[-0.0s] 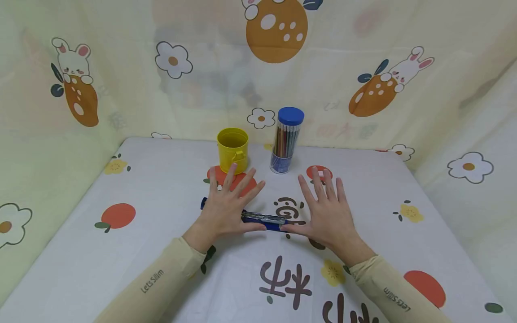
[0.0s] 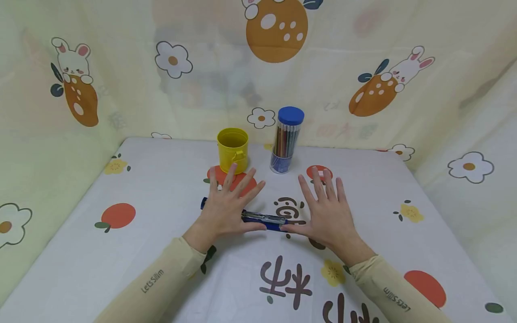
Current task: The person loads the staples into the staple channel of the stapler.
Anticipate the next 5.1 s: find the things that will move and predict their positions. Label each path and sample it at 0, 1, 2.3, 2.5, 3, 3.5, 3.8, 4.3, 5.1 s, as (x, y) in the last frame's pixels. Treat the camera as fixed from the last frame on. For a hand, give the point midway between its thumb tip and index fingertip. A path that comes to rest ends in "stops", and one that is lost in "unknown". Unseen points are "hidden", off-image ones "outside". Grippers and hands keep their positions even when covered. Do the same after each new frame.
small silver strip of staples: (296, 222) hidden (294, 222) (294, 222) (286, 216) (273, 218) (273, 218) (270, 218) hidden

